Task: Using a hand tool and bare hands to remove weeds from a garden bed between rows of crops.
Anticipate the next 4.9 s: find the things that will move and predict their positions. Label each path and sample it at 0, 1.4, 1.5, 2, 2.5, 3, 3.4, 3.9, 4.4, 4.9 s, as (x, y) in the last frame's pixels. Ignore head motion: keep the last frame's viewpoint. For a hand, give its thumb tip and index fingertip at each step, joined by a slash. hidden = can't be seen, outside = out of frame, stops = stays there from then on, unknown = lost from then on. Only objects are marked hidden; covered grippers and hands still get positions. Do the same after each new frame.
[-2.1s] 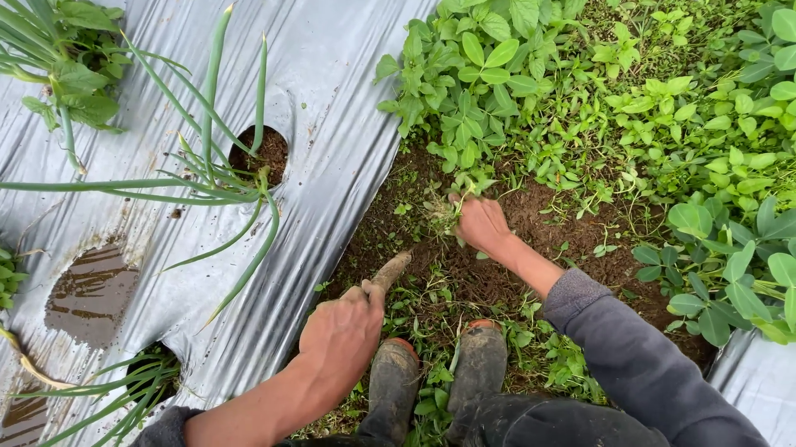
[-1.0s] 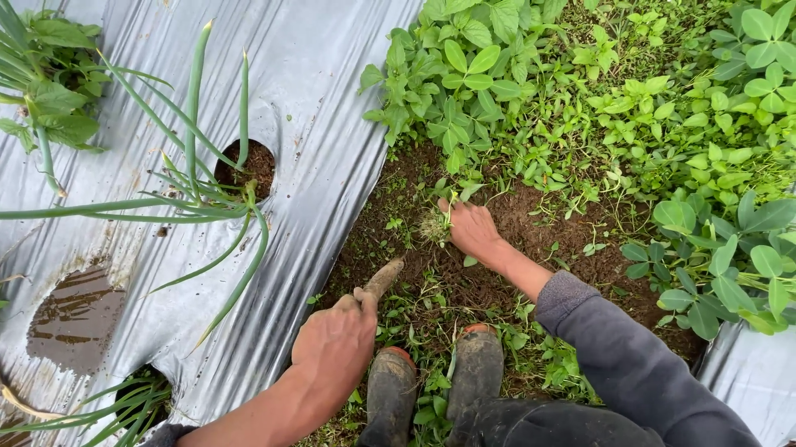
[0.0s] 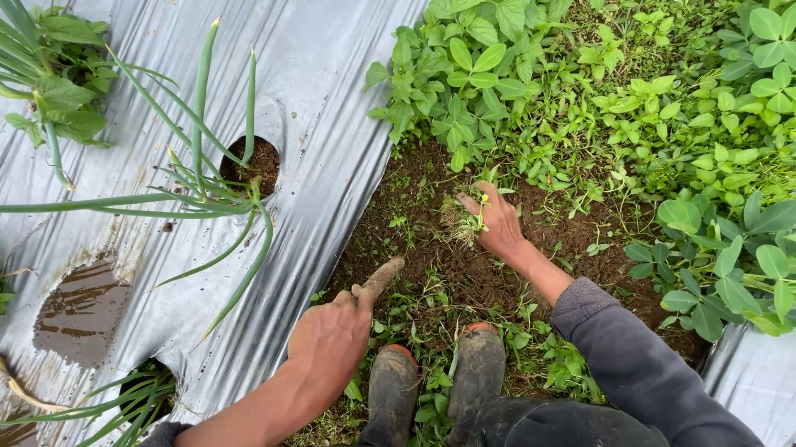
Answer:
wooden-handled sickle: (383, 277) (383, 276) (383, 277) (383, 277) (385, 278) (386, 276) (367, 287) (453, 259) (473, 246) (448, 241)
bunch of pulled weeds: (466, 217) (429, 210) (425, 203) (423, 224) (403, 192) (400, 217) (502, 215) (492, 324) (496, 316) (494, 324)
left hand: (335, 330)/(361, 291) (339, 330)/(370, 296) (339, 333)/(363, 291) (338, 335)/(365, 294) (347, 331)/(364, 288) (351, 334)/(372, 291) (324, 327)/(333, 324) (427, 312)/(422, 308) (463, 271)/(453, 279) (444, 268)/(436, 281)
right hand: (492, 209)/(459, 188) (452, 202)/(420, 175) (439, 193)/(424, 169) (436, 206)/(425, 209) (420, 208)/(421, 214) (425, 217)/(407, 198) (522, 228)/(525, 239) (489, 354)/(504, 336) (476, 324)/(490, 334) (481, 331)/(493, 343)

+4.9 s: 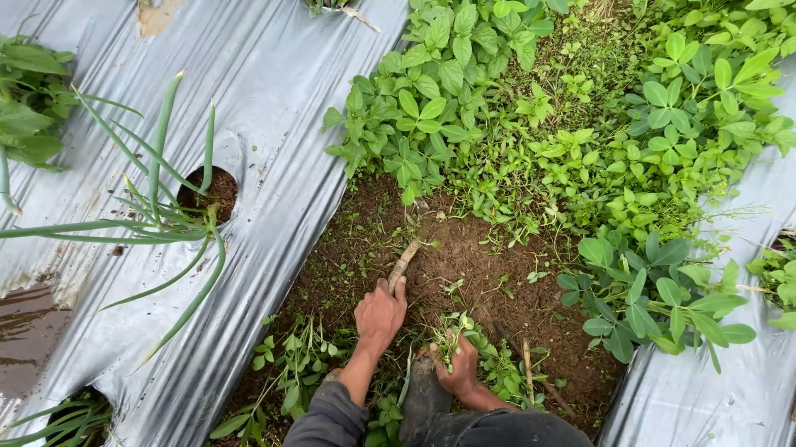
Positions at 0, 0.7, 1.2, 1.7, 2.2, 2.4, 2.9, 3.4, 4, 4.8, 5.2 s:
wooden-handled sickle: (404, 261) (391, 262) (372, 275) (356, 313) (384, 287) (381, 237) (372, 248) (371, 245) (375, 240) (370, 245) (387, 254)
left hand: (399, 286)/(392, 298) (382, 289)/(374, 301) (369, 308)/(366, 320) (349, 349)/(332, 353) (370, 322)/(355, 327) (371, 266)/(355, 278) (367, 280)/(353, 288) (366, 282)/(350, 283) (375, 273)/(367, 289) (371, 280)/(353, 289) (383, 291)/(378, 315)
right hand: (434, 349)/(446, 360) (435, 349)/(448, 348) (434, 348)/(446, 344) (437, 351)/(446, 359) (442, 355)/(453, 328) (437, 355)/(449, 338) (437, 355)/(459, 329) (435, 353)/(444, 356) (436, 353)/(444, 354) (436, 352)/(446, 349) (434, 348)/(450, 366)

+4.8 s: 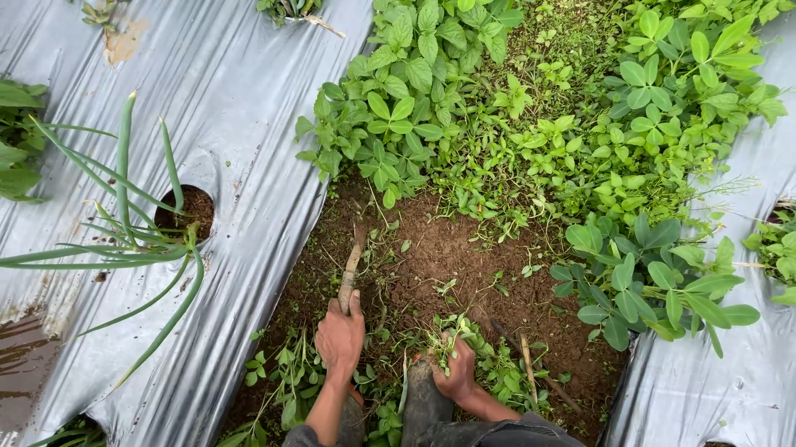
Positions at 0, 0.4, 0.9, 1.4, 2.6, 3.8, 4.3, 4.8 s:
wooden-handled sickle: (353, 261) (371, 268) (393, 304) (391, 305) (432, 292) (477, 278) (500, 260) (481, 267)
bunch of pulled weeds: (444, 346) (442, 346) (472, 359) stops
leafy weed sprig: hidden hidden hidden (336, 184) (385, 284) hidden hidden hidden
left hand: (355, 296)/(341, 307) (369, 306)/(366, 331) (399, 339)/(388, 356) (394, 341)/(385, 352) (413, 338)/(404, 350) (475, 320)/(458, 316) (497, 296)/(477, 293) (477, 291)/(460, 287)
right hand: (433, 363)/(445, 359) (429, 359)/(447, 376) (401, 312)/(418, 304) (334, 197)/(334, 188) (381, 323)/(379, 328) unknown

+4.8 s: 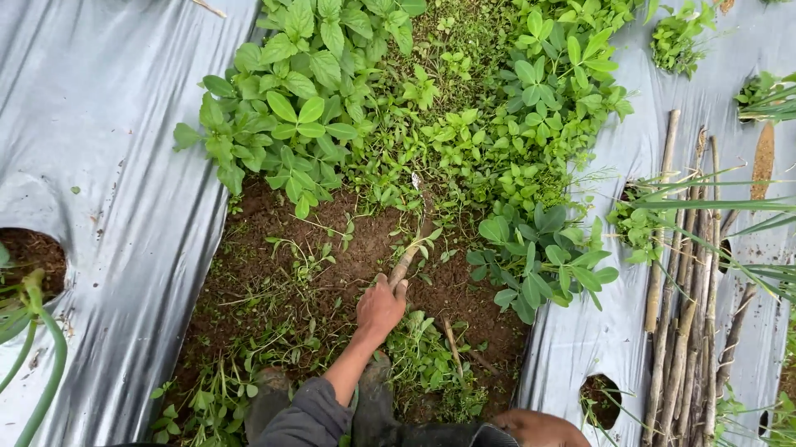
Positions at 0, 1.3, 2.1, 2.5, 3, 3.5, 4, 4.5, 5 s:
wooden-handled sickle: (405, 261) (436, 261) (427, 293) (460, 239) (453, 284) (452, 259) (441, 251) (444, 283) (432, 290)
left hand: (404, 285)/(387, 281) (277, 395)/(275, 368) (270, 379)/(259, 358) (271, 372)/(264, 348) (273, 368)/(264, 345) (272, 369)/(264, 343) (275, 373)/(268, 344) (271, 372)/(263, 346) (270, 375)/(263, 349)

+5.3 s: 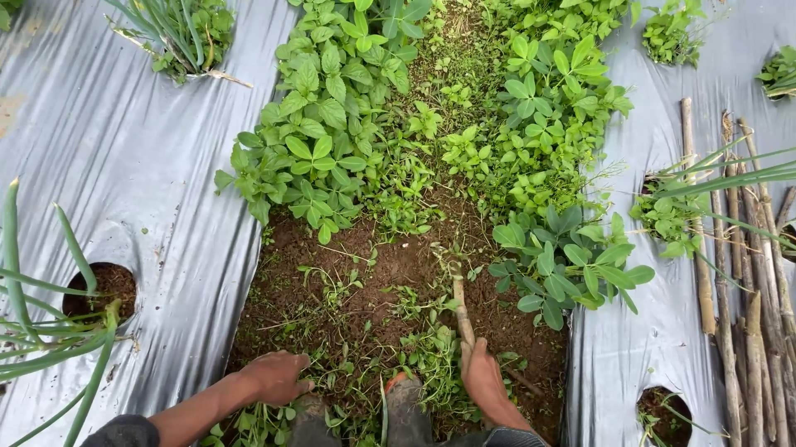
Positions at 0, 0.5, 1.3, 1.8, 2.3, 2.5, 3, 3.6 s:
wooden-handled sickle: (461, 308) (463, 210) (473, 196) (485, 204) (470, 211) (475, 188) (442, 226) (473, 200)
left hand: (313, 385)/(307, 361) (300, 393)/(293, 374) (307, 391)/(299, 372) (308, 386)/(298, 367) (306, 393)/(298, 375) (307, 390)/(299, 372) (301, 399)/(292, 382) (293, 404)/(284, 388)
right hand: (469, 340)/(464, 349) (468, 243)/(470, 246) (464, 212)/(466, 214) (475, 235)/(479, 236) (465, 230)/(470, 232) (467, 210)/(463, 217) (444, 254)/(437, 266) (466, 216)/(466, 221)

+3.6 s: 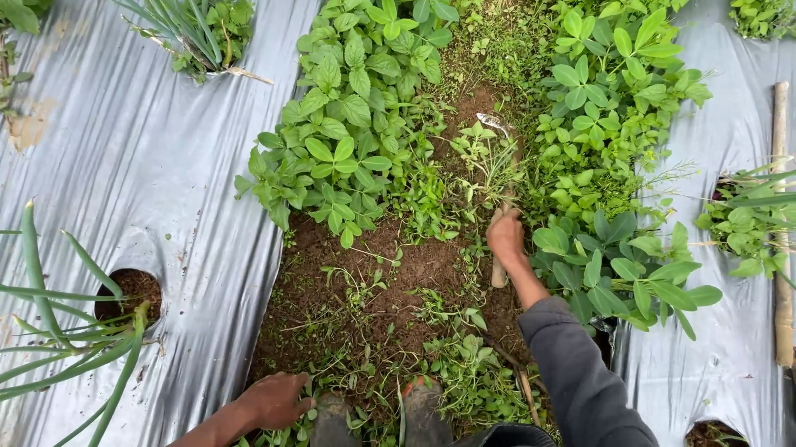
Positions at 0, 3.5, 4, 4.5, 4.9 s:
wooden-handled sickle: (509, 196) (519, 254) (503, 315) (531, 321) (518, 246)
left hand: (316, 404)/(309, 385) (320, 401)/(317, 375) (321, 399)/(315, 376) (328, 393)/(325, 364) (322, 401)/(316, 377)
right hand: (501, 214)/(501, 219) (521, 283)/(520, 284) (512, 351)/(501, 377) (531, 363)/(534, 373) (516, 288)/(514, 295)

